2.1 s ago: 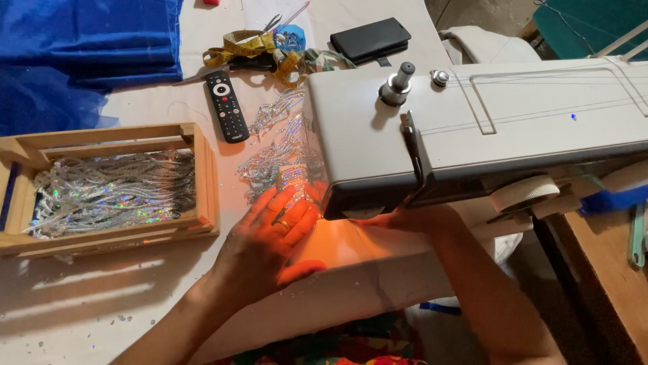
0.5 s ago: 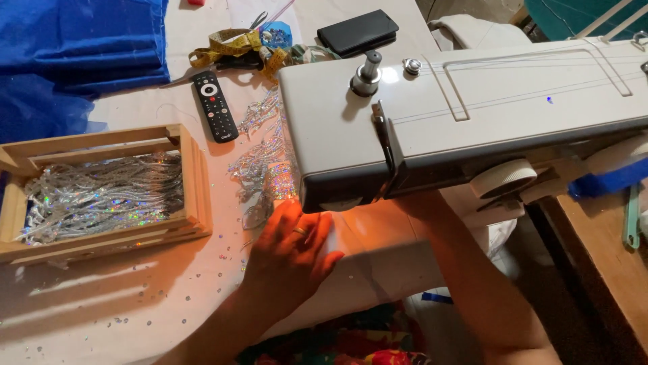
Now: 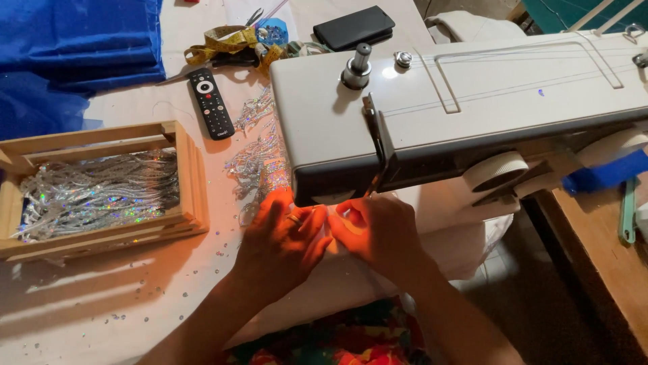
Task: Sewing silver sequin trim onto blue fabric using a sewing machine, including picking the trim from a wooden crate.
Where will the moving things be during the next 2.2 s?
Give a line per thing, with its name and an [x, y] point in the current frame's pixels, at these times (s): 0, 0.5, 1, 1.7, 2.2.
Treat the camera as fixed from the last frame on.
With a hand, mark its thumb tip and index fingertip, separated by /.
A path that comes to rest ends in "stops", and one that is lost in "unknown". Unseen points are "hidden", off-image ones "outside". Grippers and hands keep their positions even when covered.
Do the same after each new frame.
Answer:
left hand: [325, 233]/[326, 221] [331, 241]/[316, 226] [333, 242]/[330, 216] [331, 246]/[327, 225] [328, 242]/[322, 237]
right hand: [336, 219]/[346, 223] [344, 213]/[353, 220] [345, 221]/[356, 229] [340, 226]/[356, 234] [345, 237]/[360, 246]

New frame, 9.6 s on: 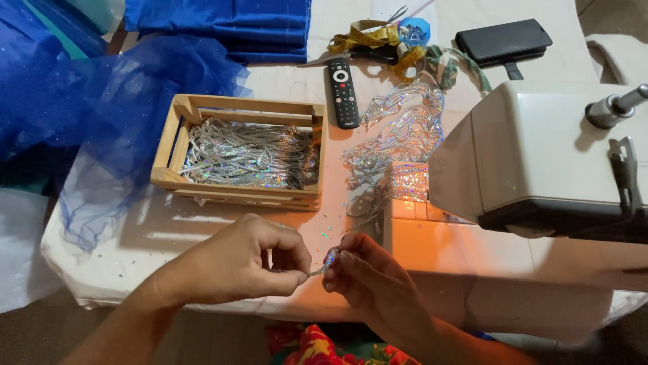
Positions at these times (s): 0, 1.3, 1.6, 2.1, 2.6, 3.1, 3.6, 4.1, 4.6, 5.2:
silver sequin strand: [328, 262] [345, 267] [344, 269] [342, 271] [342, 274] [340, 280] [351, 287] [376, 307] [380, 294] [386, 288]
left hand: [298, 279]/[297, 288] [257, 150]/[255, 154] [262, 153]/[259, 160] [260, 152]/[253, 160] [269, 157]/[267, 161] [245, 79]/[273, 136] [215, 199]/[245, 192] [377, 319]/[384, 283] [387, 303]/[390, 297] [390, 288]/[387, 290]
right hand: [345, 259]/[343, 254] [351, 285]/[359, 269] [349, 285]/[357, 272] [345, 285]/[355, 274] [345, 289]/[355, 278] [345, 296]/[353, 281] [377, 302]/[367, 292] [398, 315]/[386, 312] [417, 309]/[408, 306] [429, 300]/[432, 288]

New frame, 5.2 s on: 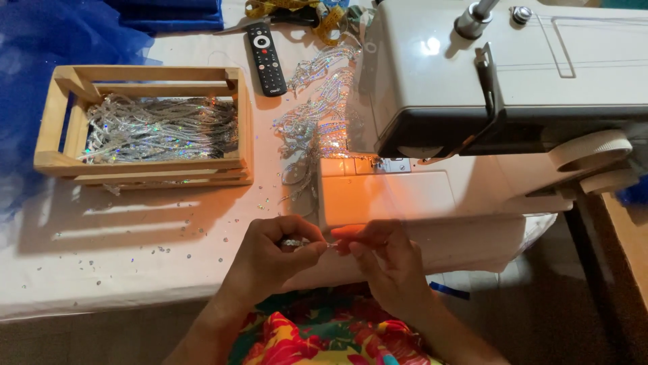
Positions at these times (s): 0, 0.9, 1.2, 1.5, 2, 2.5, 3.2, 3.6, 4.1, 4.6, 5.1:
silver sequin strand: [316, 244] [329, 250] [330, 250] [329, 251] [326, 247] [333, 248] stops
left hand: [322, 245]/[320, 248] [323, 253]/[324, 255] [324, 253]/[323, 257] [321, 255]/[322, 258] [323, 253]/[322, 256] [325, 256]/[326, 254] [330, 258]/[331, 258] stops
right hand: [355, 247]/[358, 236] [337, 252]/[361, 236] [338, 253]/[359, 238] [339, 254]/[360, 239] [356, 254]/[382, 243] [345, 256]/[376, 248] [348, 257]/[376, 248] [351, 258]/[384, 255] [348, 258]/[379, 253] [351, 256]/[388, 252] [347, 256]/[381, 253]

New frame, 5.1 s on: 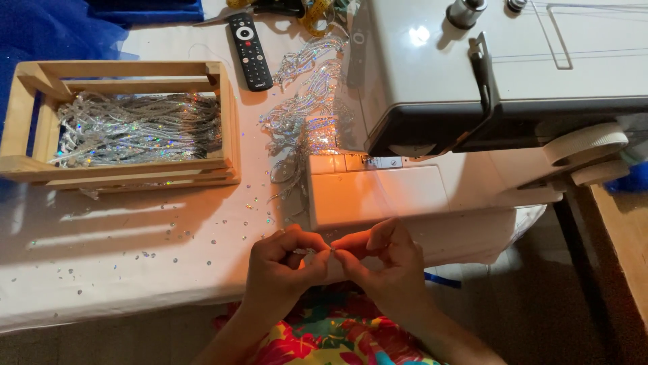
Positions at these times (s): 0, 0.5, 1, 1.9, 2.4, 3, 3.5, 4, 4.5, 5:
silver sequin strand: [328, 249] [325, 250] [325, 252] [333, 262] hidden hidden hidden [344, 234] [355, 207] [356, 208]
left hand: [323, 256]/[325, 259] [324, 256]/[325, 259] [327, 257]/[327, 258] [327, 267]/[325, 263] [331, 274]/[325, 264] [343, 264]/[320, 262] [329, 273]/[329, 262] [350, 211]/[342, 214] [369, 177]/[347, 184] [369, 165]/[355, 174]
right hand: [339, 254]/[374, 250] [338, 253]/[376, 248] [339, 254]/[376, 250] [342, 255]/[374, 248] [338, 256]/[368, 252] [340, 253]/[372, 249] [340, 252]/[370, 248] [379, 226]/[396, 214] [387, 219]/[386, 197] [379, 224]/[385, 193]

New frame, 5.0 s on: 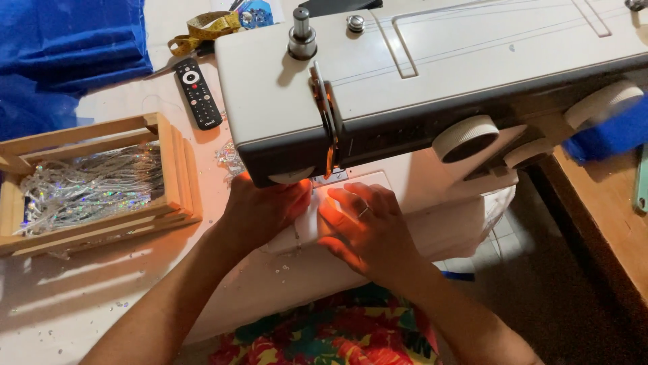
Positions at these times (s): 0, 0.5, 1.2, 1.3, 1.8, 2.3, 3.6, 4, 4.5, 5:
silver sequin strand: [298, 228] [305, 216] [314, 195] [314, 194] [306, 188] [296, 186] hidden hidden hidden hidden
silver sequin fringe trim: [229, 157] [229, 157] [229, 157] [229, 157] [229, 157] [229, 157] [235, 169] stops
left hand: [304, 185]/[291, 196] [305, 189]/[300, 195] [294, 189]/[292, 197] [293, 194]/[292, 201] [299, 204]/[287, 218] [245, 194]/[256, 206] [309, 203]/[314, 189] [310, 200]/[317, 189] [314, 207]/[311, 182] [301, 206]/[310, 187]
right hand: [320, 240]/[322, 209] [319, 241]/[320, 209] [310, 250]/[318, 210] [308, 253]/[318, 209] [304, 261]/[315, 209] [304, 263]/[315, 211] [301, 254]/[318, 212] [298, 254]/[314, 203] stops

